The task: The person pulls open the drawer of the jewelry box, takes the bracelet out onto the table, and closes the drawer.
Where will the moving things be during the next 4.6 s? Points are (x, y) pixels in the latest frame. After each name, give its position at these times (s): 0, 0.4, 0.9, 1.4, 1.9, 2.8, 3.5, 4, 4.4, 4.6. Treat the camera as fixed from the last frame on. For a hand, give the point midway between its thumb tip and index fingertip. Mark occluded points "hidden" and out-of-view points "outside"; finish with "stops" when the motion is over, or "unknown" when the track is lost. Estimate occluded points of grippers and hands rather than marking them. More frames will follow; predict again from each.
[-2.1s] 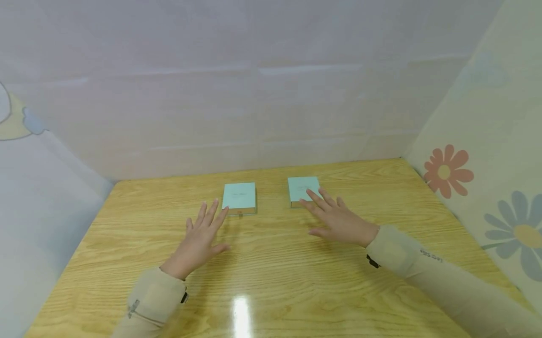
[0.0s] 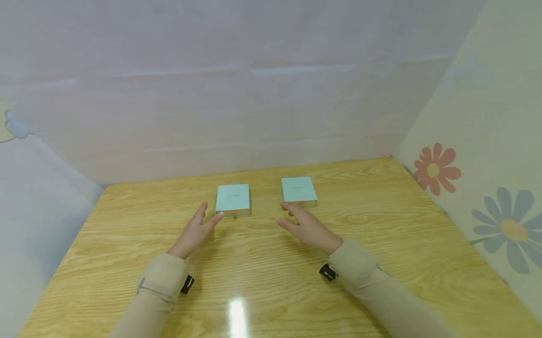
left hand: (217, 206) (215, 202) (219, 198) (217, 192) (230, 190) (236, 195) stops
right hand: (283, 212) (279, 213) (274, 214) (271, 216) (269, 217) (257, 220) (240, 218) (237, 217) stops

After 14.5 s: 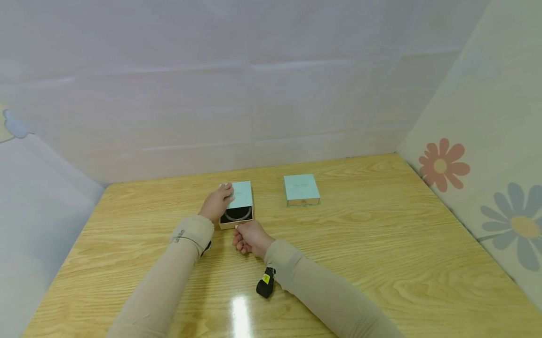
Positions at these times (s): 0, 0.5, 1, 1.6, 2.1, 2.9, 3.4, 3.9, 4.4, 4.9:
right hand: (240, 233) (240, 234) (240, 235) (240, 236) (239, 236) (238, 238) (237, 232) (237, 220) (234, 222) (232, 223)

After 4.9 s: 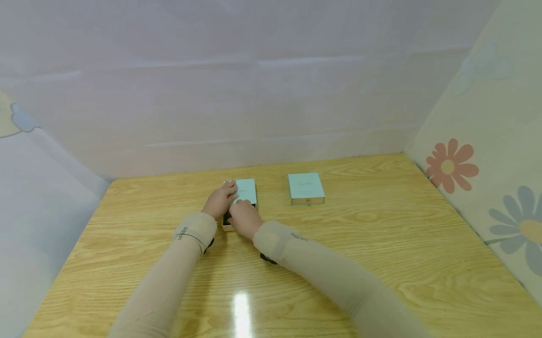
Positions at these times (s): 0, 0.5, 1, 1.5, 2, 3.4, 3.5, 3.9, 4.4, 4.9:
translucent pale pink bangle bracelet: hidden hidden hidden (231, 213) (236, 215) (242, 214) (244, 213) (250, 215) (255, 215) (259, 214)
right hand: (235, 221) (235, 219) (235, 221) (237, 224) (243, 226) (253, 219) (254, 218) (262, 214) (270, 212) (275, 211)

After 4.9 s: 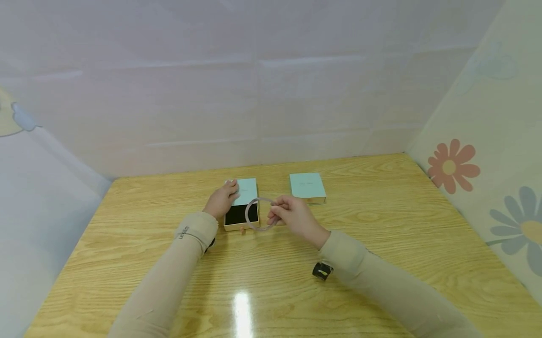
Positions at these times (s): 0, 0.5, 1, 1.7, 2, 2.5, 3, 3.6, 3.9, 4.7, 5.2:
translucent pale pink bangle bracelet: (261, 214) (270, 207) (275, 203) (284, 199) (290, 197) (299, 196) (306, 195) (316, 194) (322, 195) (333, 194) (339, 195)
right hand: (276, 210) (285, 201) (291, 195) (300, 195) (305, 193) (315, 192) (322, 192) (331, 191) (337, 191) (348, 192) (355, 192)

